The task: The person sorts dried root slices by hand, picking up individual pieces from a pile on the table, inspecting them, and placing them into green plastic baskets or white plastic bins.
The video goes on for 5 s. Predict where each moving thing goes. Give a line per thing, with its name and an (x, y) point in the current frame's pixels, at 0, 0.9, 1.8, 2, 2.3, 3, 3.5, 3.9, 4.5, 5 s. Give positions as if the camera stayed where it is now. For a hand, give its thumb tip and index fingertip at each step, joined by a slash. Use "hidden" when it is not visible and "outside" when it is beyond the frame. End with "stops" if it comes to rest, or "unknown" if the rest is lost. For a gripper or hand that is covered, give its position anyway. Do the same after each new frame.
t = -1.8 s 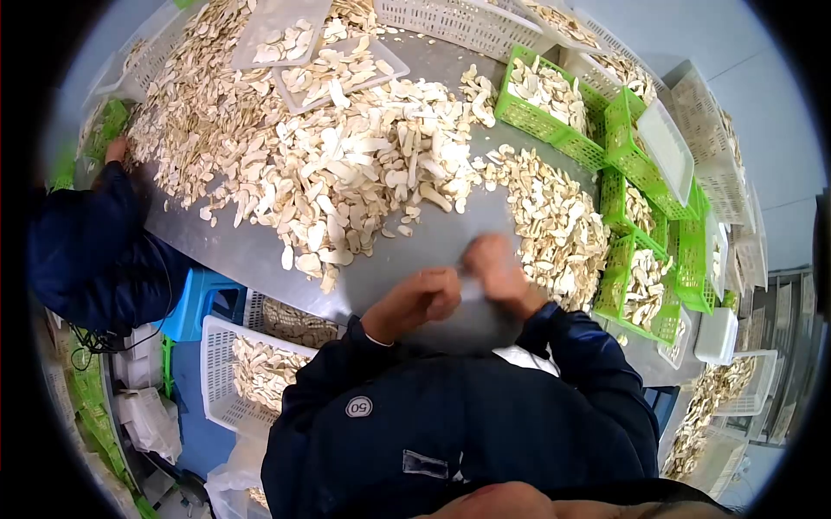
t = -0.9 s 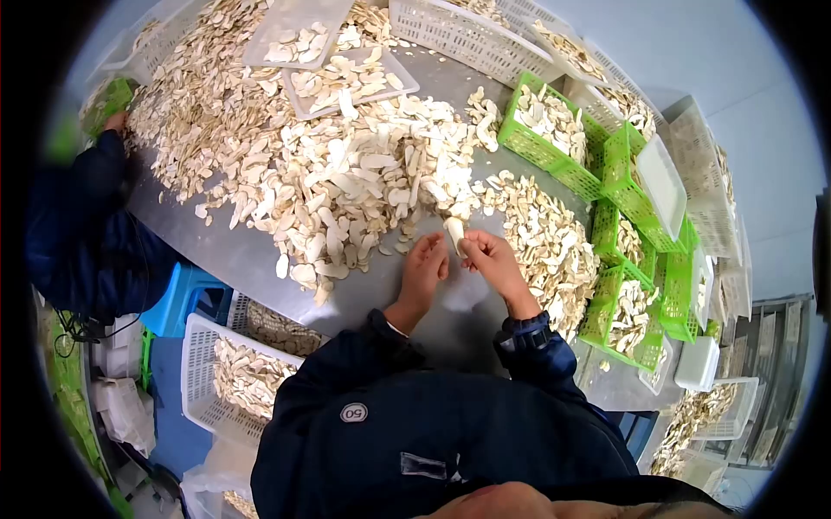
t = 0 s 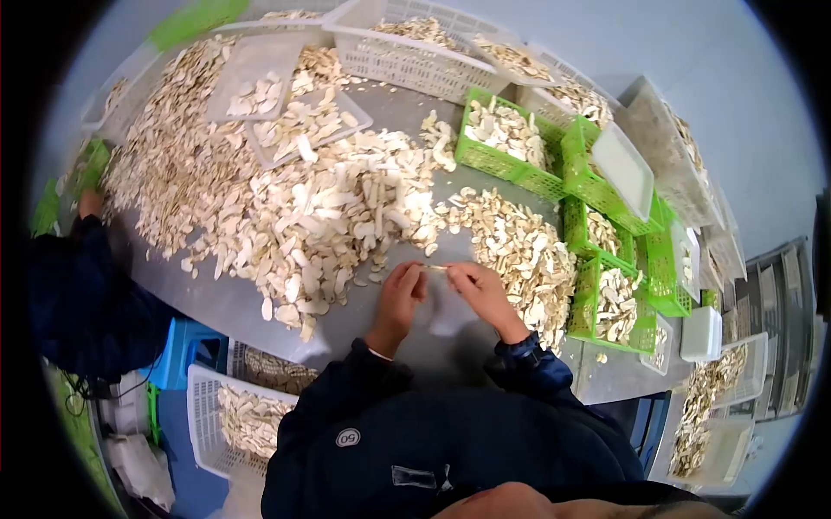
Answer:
pale dried root slice: (438, 267) (460, 280) (452, 279) (447, 284) (448, 293) (444, 275) hidden hidden hidden hidden
left hand: (414, 270)/(423, 263) (438, 282)/(445, 289) (424, 273)/(432, 284) (428, 274)/(435, 285) (435, 281)/(438, 293) (429, 280)/(438, 290) (436, 284)/(443, 280) (445, 294)/(452, 288) (444, 296)/(451, 296) (445, 300)/(453, 300)
right hand: (453, 273)/(446, 269) (452, 282)/(446, 284) (460, 276)/(449, 285) (457, 282)/(448, 292) (453, 291)/(447, 302) (448, 279)/(439, 282) (367, 170)/(361, 164) (447, 230)/(448, 221) (441, 234)/(439, 229) (452, 233)/(453, 230)

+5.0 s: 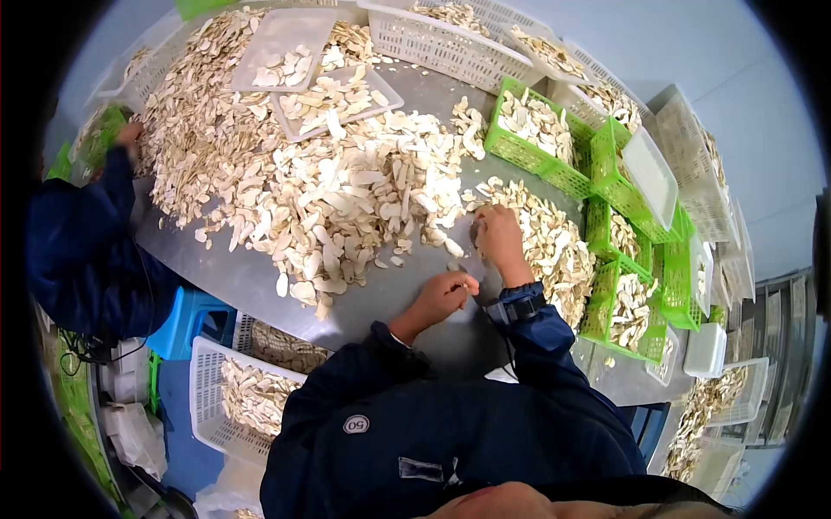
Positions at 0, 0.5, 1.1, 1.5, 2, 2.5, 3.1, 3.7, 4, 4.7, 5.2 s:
small white root slice: (453, 248) (463, 247) (463, 253) (463, 257) (485, 258) hidden hidden hidden hidden hidden hidden
handful of dried root slices: hidden hidden hidden hidden hidden hidden (427, 235) (439, 241) (448, 247) (436, 255) (427, 261)
left hand: (467, 290)/(475, 290) (478, 303)/(479, 302) (465, 271)/(466, 263) (452, 263)/(461, 274) (460, 272)/(464, 273) (469, 278)/(470, 277) (429, 246)/(433, 234) (438, 253)/(443, 241) (442, 255)/(448, 247) (436, 252)/(442, 244) (424, 245)/(435, 238)
right hand: (479, 222)/(479, 219) (468, 250)/(469, 244) (472, 256)/(466, 253) (471, 263)/(464, 259) (496, 247)/(491, 246) (451, 212)/(454, 201) (439, 244)/(443, 246) (451, 248)/(447, 233) (455, 252)/(452, 239) (433, 191)/(441, 171) (450, 227)/(448, 224)

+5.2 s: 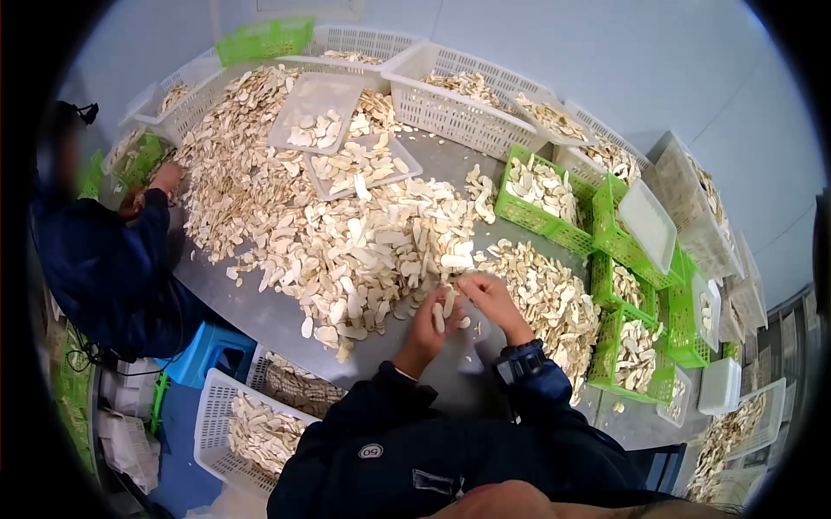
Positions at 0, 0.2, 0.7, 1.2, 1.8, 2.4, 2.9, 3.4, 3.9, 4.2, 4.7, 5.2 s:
handful of dried root slices: (441, 313) (440, 313) (436, 314) (438, 317) (444, 317) (447, 326) stops
oval dried root slice: hidden hidden (468, 272) (458, 303) hidden hidden hidden hidden hidden hidden hidden hidden
left hand: (439, 298)/(449, 293) (441, 302)/(447, 297) (436, 299)/(446, 296) (411, 290)/(446, 285) (419, 291)/(445, 288) (453, 309)/(458, 304) (454, 308)/(462, 306) (459, 312)/(465, 314) stops
right hand: (462, 282)/(460, 280) (459, 268)/(465, 260) (471, 281)/(469, 288) (461, 315)/(468, 317) (463, 326)/(462, 337) (450, 366)/(438, 363) (476, 357)/(466, 353) (472, 357)/(463, 355) (467, 357)/(458, 354) stops

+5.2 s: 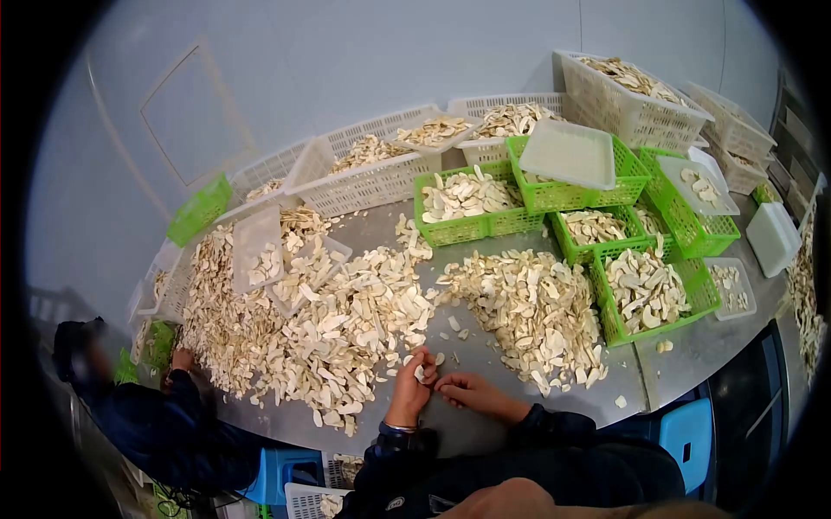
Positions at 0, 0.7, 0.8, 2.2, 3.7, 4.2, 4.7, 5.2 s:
handful of dried root slices: (419, 372) (420, 373) (419, 373) (418, 372) (401, 370) (403, 369) stops
left hand: (420, 354)/(426, 350) (420, 354)/(426, 351) (420, 354)/(426, 350) (422, 351)/(427, 348) (391, 350)/(395, 342) (397, 349)/(397, 341) (414, 356)/(411, 341) (405, 352)/(406, 345)
right hand: (442, 390)/(435, 391) (442, 390)/(434, 391) (442, 389)/(434, 392) (441, 387)/(434, 388) (403, 316)/(405, 304) (416, 330)/(419, 333) (414, 352)/(415, 351) (425, 355)/(425, 351)

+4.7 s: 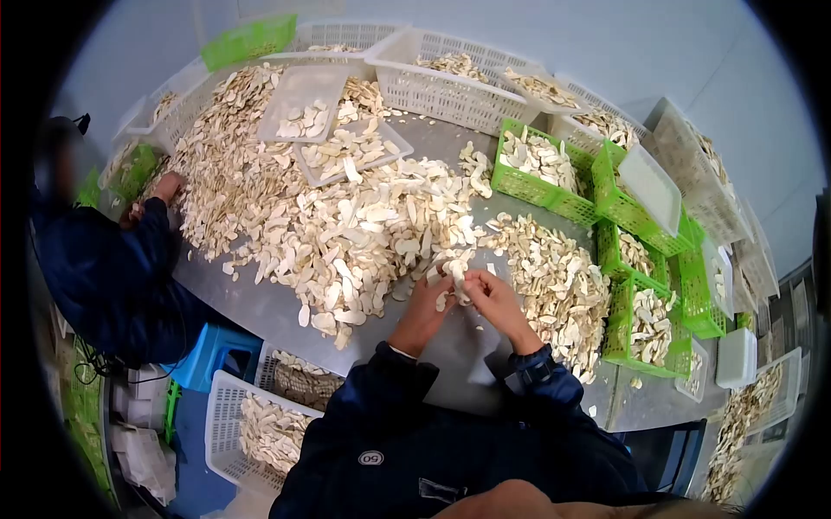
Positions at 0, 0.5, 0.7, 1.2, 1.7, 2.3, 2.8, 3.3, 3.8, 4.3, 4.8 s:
handful of dried root slices: (441, 301) (441, 301) (437, 297) (439, 278) (439, 291) stops
left hand: (452, 288)/(453, 271) (448, 280)/(450, 273) (446, 285)/(442, 272) (454, 281)/(441, 261) (447, 282)/(436, 262) (434, 268)/(442, 264) stops
right hand: (465, 285)/(463, 285) (468, 292)/(467, 289) (473, 289)/(472, 287) (467, 291)/(470, 282) (489, 279)/(492, 277) (476, 239)/(475, 236) (480, 245)/(484, 250) (472, 245)/(470, 249) (485, 240)/(483, 225) (468, 230)/(465, 225) (465, 229)/(469, 218)

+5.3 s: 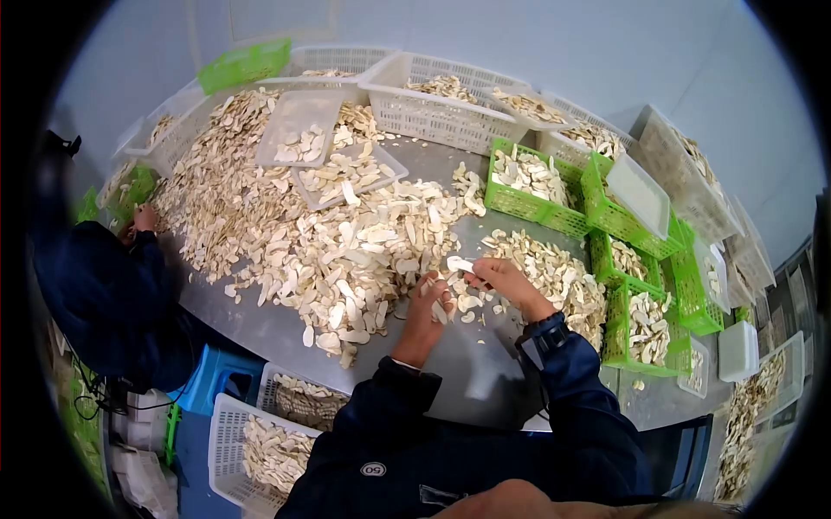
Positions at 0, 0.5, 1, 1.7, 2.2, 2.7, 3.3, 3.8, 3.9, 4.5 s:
handful of dried root slices: (439, 310) (438, 293) (436, 290) (436, 288) (434, 290) (433, 288) (435, 291) (448, 327) (449, 332) (434, 368)
long white root slice: (460, 265) (459, 290) (460, 295) (456, 292) (457, 294) (467, 292) (487, 319) (616, 387) (633, 380) (633, 380)
left hand: (441, 285)/(437, 275) (454, 295)/(442, 279) (450, 293)/(439, 278) (448, 293)/(436, 277) (448, 293)/(436, 276) (443, 289)/(435, 275) (448, 292)/(441, 278) (456, 301)/(450, 288) (456, 302)/(452, 291) (433, 341)/(445, 333)
right hand: (475, 267)/(468, 277) (476, 291)/(473, 287) (470, 301)/(469, 292) (470, 301)/(467, 290) (470, 302)/(466, 290) (485, 295)/(482, 287) (502, 321)/(502, 326) (620, 400)/(618, 402) (635, 396)/(637, 395) (475, 303)/(474, 294)

